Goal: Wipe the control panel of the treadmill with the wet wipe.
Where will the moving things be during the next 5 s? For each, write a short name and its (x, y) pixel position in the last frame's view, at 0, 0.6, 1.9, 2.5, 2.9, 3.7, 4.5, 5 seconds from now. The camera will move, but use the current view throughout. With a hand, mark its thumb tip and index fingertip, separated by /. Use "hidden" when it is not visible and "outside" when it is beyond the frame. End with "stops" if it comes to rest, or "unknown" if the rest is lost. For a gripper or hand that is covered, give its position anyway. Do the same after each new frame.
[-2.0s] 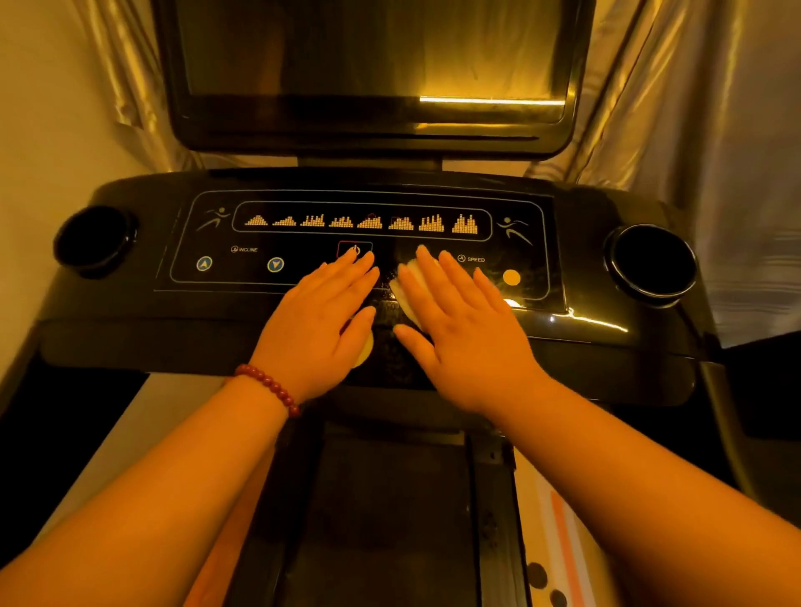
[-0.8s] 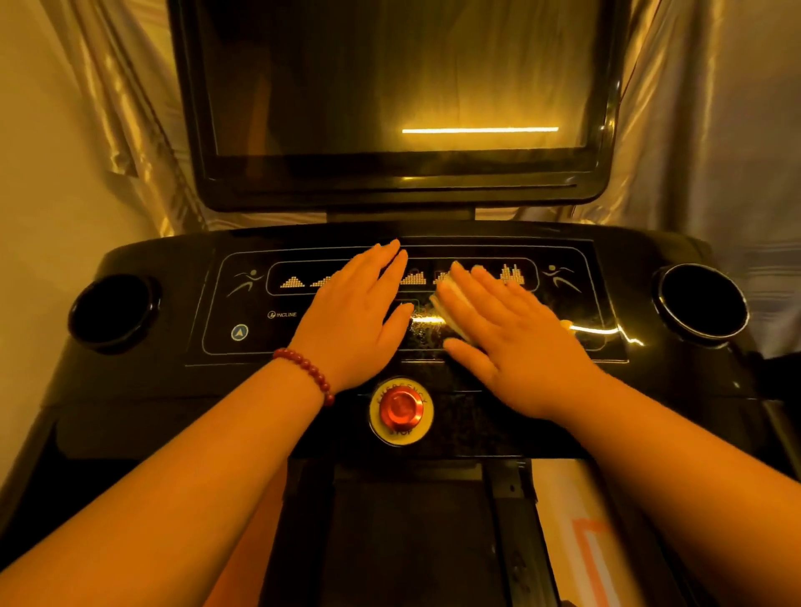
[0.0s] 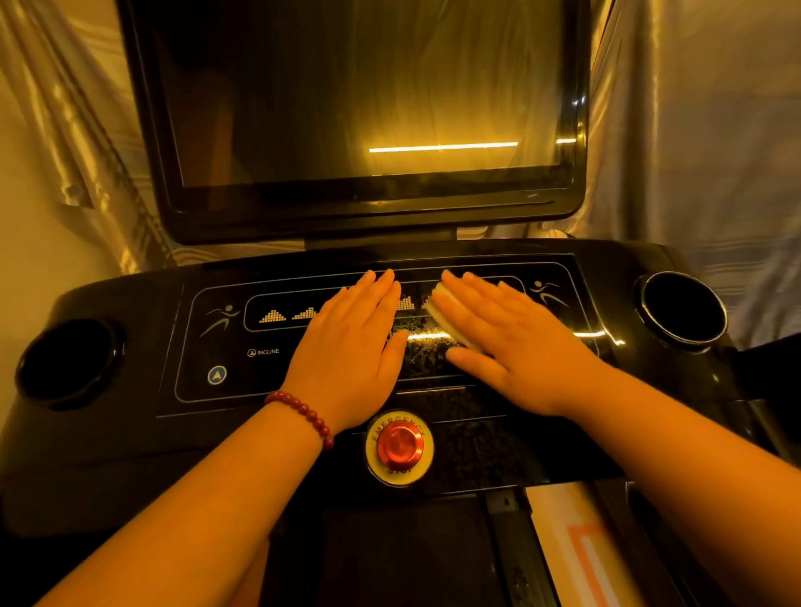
white wet wipe: (444, 318) (528, 238) (566, 328) (580, 329) (588, 354) (608, 449) (587, 451) (649, 429)
left hand: (408, 321)/(400, 264) (452, 284)/(440, 242) (495, 339)/(472, 288) (504, 395)/(470, 333) (477, 422)/(453, 366) (467, 430)/(457, 380) (473, 438)/(469, 384) (543, 406)/(531, 340)
right hand: (450, 347)/(438, 279) (497, 290)/(475, 237) (558, 417)/(506, 342) (541, 396)/(521, 318) (524, 402)/(537, 331) (517, 472)/(552, 406) (513, 495)/(529, 423) (595, 469)/(591, 406)

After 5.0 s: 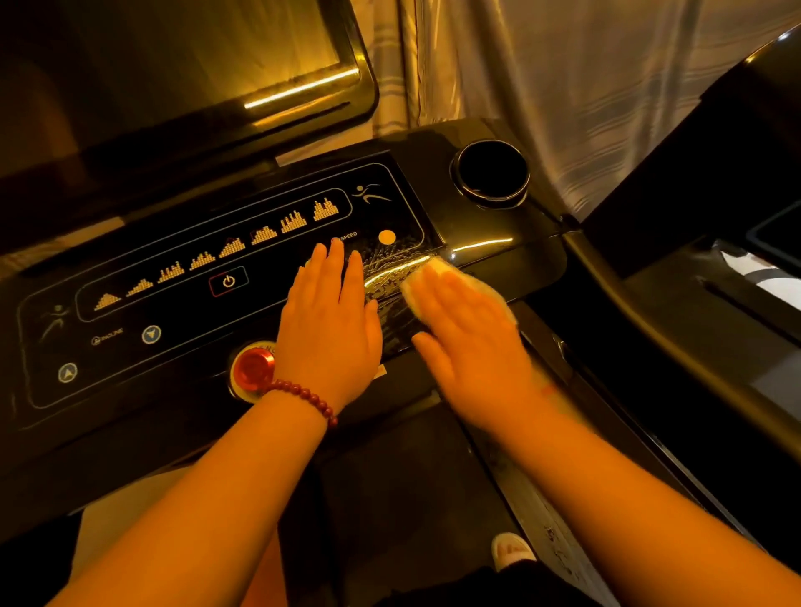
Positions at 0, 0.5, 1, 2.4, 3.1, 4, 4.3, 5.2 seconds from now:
white wet wipe: (459, 282) (478, 255) (478, 273) (446, 189) (407, 143) (396, 131) (416, 117) (463, 114)
left hand: (372, 293)/(349, 240) (373, 301)/(357, 256) (401, 269)/(381, 220) (395, 239)/(367, 207) (368, 192)/(344, 155) (371, 188)/(344, 156) (392, 168)/(366, 121) (430, 158)/(404, 120)
right hand: (420, 328)/(420, 280) (440, 304)/(440, 253) (456, 344)/(440, 283) (428, 253)/(403, 198) (379, 196)/(368, 152) (393, 186)/(369, 143) (424, 150)/(404, 115) (477, 131)/(450, 113)

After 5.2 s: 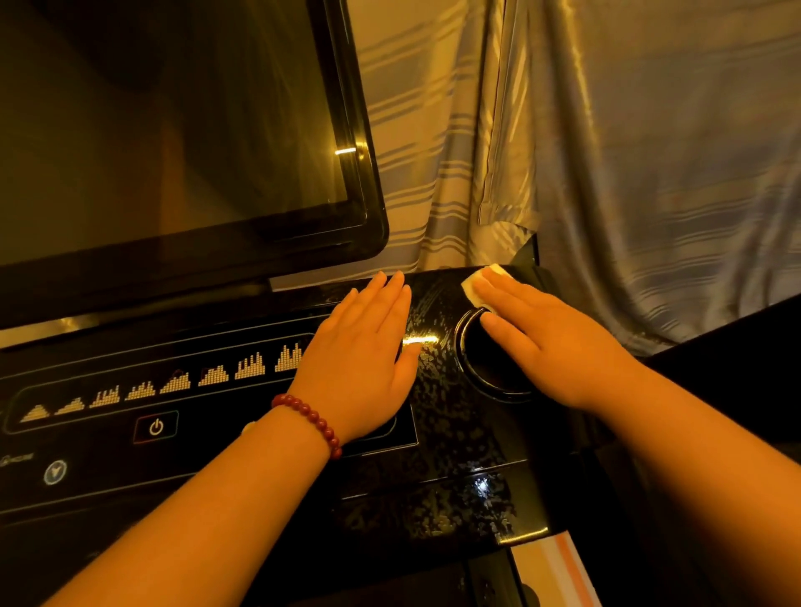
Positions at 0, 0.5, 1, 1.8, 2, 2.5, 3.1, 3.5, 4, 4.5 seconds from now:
white wet wipe: (481, 282) (514, 272) (541, 266) (564, 299) (574, 316) (590, 347) (575, 345) (593, 362) (598, 404) (497, 453)
left hand: (423, 335)/(410, 272) (503, 317)/(492, 263) (535, 324)/(516, 268) (559, 338)/(539, 284) (558, 341)/(539, 286) (543, 335)/(541, 278) (519, 368)/(521, 305) (518, 395)/(518, 333) (498, 418)/(492, 346) (440, 440)/(440, 366)
right hand: (488, 316)/(471, 267) (556, 290)/(514, 266) (554, 290)/(544, 256) (567, 323)/(563, 286) (573, 345)/(574, 303) (584, 381)/(589, 333) (578, 387)/(571, 333) (578, 389)/(591, 339) (551, 449)/(577, 374) (449, 524)/(482, 422)

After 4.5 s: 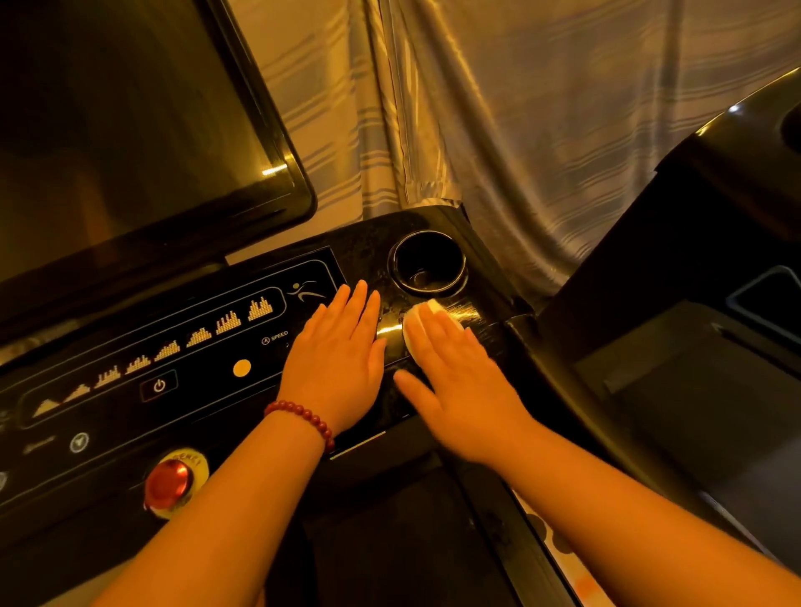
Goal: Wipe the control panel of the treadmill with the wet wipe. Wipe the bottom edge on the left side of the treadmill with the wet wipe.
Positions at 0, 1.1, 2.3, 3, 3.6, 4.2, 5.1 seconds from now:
white wet wipe: (423, 318) (399, 348) (418, 339) (406, 388) (408, 399) (422, 410) (400, 415)
left hand: (385, 328)/(374, 278) (365, 361)/(361, 308) (392, 358)/(374, 321) (370, 427)/(350, 368) (368, 438)/(348, 397) (365, 442)/(345, 411) (349, 470)/(322, 426)
right hand: (400, 372)/(410, 304) (376, 405)/(392, 338) (417, 383)/(415, 331) (389, 445)/(399, 382) (393, 442)/(388, 426) (395, 433)/(406, 430) (386, 440)/(384, 442)

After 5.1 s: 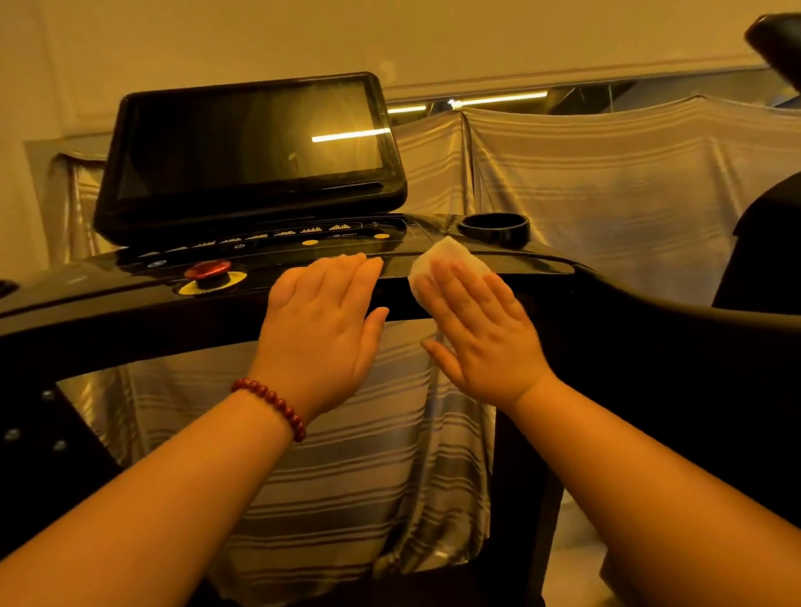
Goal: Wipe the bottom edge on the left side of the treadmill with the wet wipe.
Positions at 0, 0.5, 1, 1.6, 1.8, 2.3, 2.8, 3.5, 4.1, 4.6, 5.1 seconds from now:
white wet wipe: (446, 259) (442, 264) (410, 264) (300, 271) (338, 272) (251, 302) (187, 310) (235, 307) (158, 318) (108, 319) (16, 325)
left hand: (378, 307)/(365, 263) (319, 323)/(314, 264) (307, 334)/(300, 270) (240, 353)/(244, 283) (199, 347)/(194, 274) (161, 344)/(146, 289) (110, 357)/(101, 303) (86, 351)/(101, 302) (41, 377)/(40, 311) (29, 377)/(37, 309) outside
right hand: (424, 335)/(424, 276) (435, 324)/(419, 275) (412, 325)/(389, 275) (331, 342)/(289, 288) (360, 345)/(325, 286) (293, 364)/(238, 316) (243, 376)/(184, 329) (281, 371)/(229, 322) (213, 381)/(156, 330) (168, 384)/(105, 334) (86, 393)/(26, 336)

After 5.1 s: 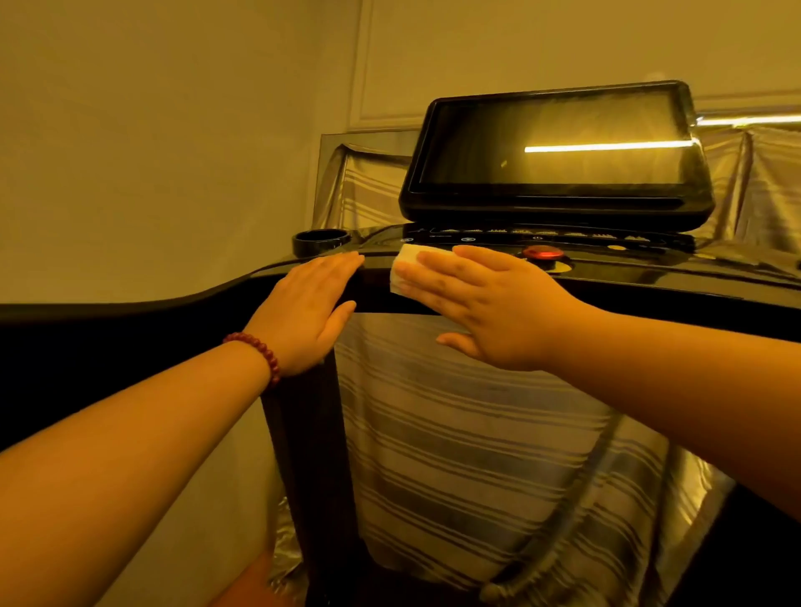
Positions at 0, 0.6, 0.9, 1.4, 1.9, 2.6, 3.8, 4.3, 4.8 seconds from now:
white wet wipe: (411, 262) (357, 260) (348, 260) (307, 266) (250, 272) (256, 273) (219, 519) outside outside
left hand: (355, 302)/(361, 253) (301, 292)/(307, 243) (233, 294)/(212, 257) (233, 304)/(191, 311) (230, 306)/(191, 307) (228, 309)/(190, 310) (166, 559)/(169, 539) outside outside
right hand: (438, 326)/(408, 272) (379, 325)/(350, 268) (376, 323)/(359, 271) (325, 324)/(307, 277) (277, 321)/(240, 282) (296, 309)/(242, 274) (253, 527)/(219, 500) outside outside

